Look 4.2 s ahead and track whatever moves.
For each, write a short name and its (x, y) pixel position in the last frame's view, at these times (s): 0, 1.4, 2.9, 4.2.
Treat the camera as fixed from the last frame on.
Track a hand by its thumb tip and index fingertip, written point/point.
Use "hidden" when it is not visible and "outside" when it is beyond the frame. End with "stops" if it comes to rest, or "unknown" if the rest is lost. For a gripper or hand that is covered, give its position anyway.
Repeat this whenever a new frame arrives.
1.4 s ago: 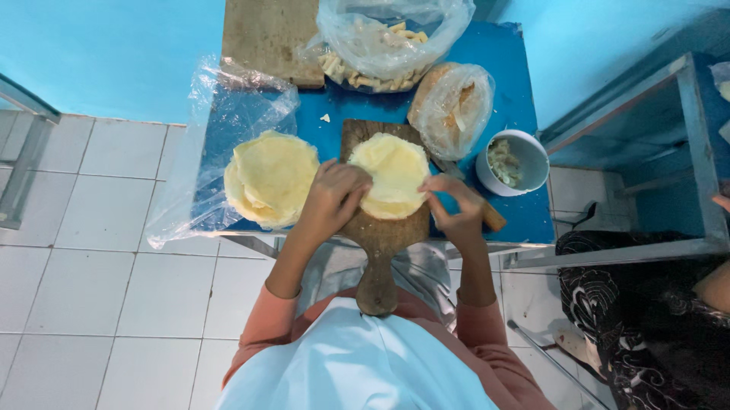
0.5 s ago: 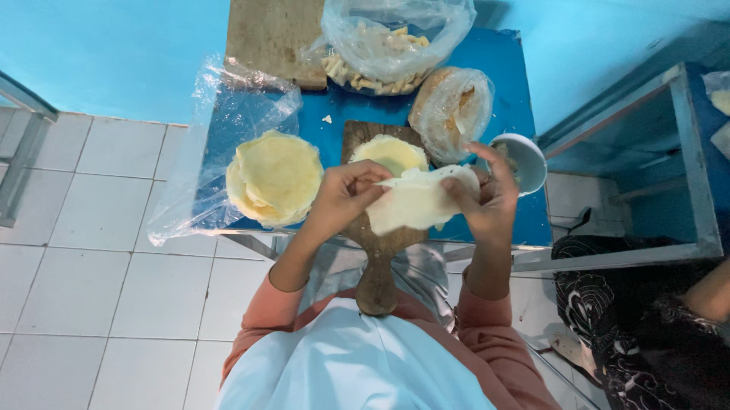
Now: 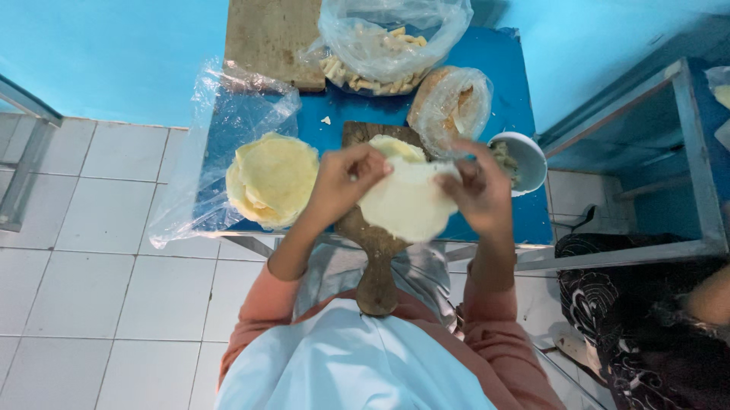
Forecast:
thin round pale pastry wrapper: (408, 200) (387, 165) (387, 165) hidden
thin round yellow pastry wrapper: hidden hidden (399, 203) (397, 178)
thin round pale pastry wrapper: (278, 174) (278, 174) (352, 205) (300, 165)
left hand: (390, 164)/(383, 166) (380, 226)/(381, 209) (318, 191)/(317, 191) (379, 159)/(373, 144)
right hand: (437, 176)/(452, 139) (405, 219)/(411, 179) (414, 192)/(433, 161) (417, 158)/(427, 123)

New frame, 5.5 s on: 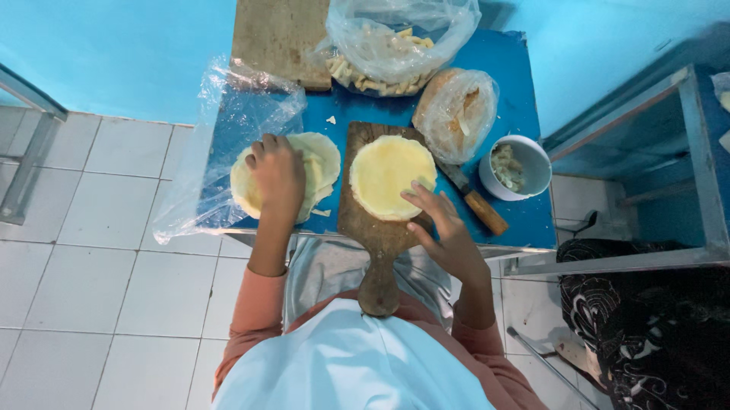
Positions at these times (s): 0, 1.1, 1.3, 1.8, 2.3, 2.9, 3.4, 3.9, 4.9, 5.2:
thin round pale pastry wrapper: (308, 166) (395, 178) stops
thin round yellow pastry wrapper: (246, 186) (246, 186) (246, 186) (246, 186) (246, 186) (246, 186) (276, 173) stops
left hand: (299, 155)/(286, 148) (384, 154)/(374, 127) (372, 153)/(373, 124) (381, 195)/(386, 176) (375, 203)/(378, 194) (356, 200)/(355, 188) (311, 195)/(303, 182) (299, 183)/(294, 182) (257, 159)/(254, 156) (303, 165)/(277, 155)
right hand: (411, 227)/(415, 185) (432, 164)/(449, 130) (426, 170)/(447, 135) (408, 215)/(418, 182) (411, 208)/(411, 182) (405, 226)/(403, 196) (410, 222)/(414, 194) (330, 233)/(317, 204) (310, 238)/(309, 202) (311, 238)/(310, 201)

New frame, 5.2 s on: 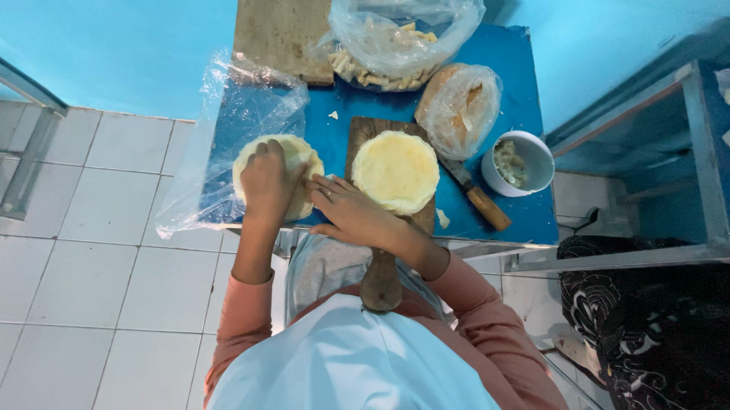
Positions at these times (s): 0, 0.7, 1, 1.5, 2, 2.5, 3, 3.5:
thin round yellow pastry wrapper: (275, 169) (275, 175) (275, 174) (296, 176) (326, 197) (320, 193) (238, 174) (241, 196)
thin round yellow pastry wrapper: (307, 180) (307, 180) (307, 180) (316, 179) (347, 195) (361, 189) (434, 156) (324, 148)
left hand: (305, 161)/(278, 151) (265, 155)/(253, 141) (268, 153)/(255, 145) (285, 148)/(276, 149) (331, 193)/(323, 185) (308, 188)/(308, 186) (211, 176)/(204, 155) (217, 194)/(215, 187)
right hand: (312, 234)/(311, 197) (313, 234)/(311, 199) (313, 233)/(311, 200) (326, 195)/(333, 163) (351, 191)/(364, 149) (374, 181)/(386, 144) (441, 153)/(463, 129) (337, 150)/(333, 104)

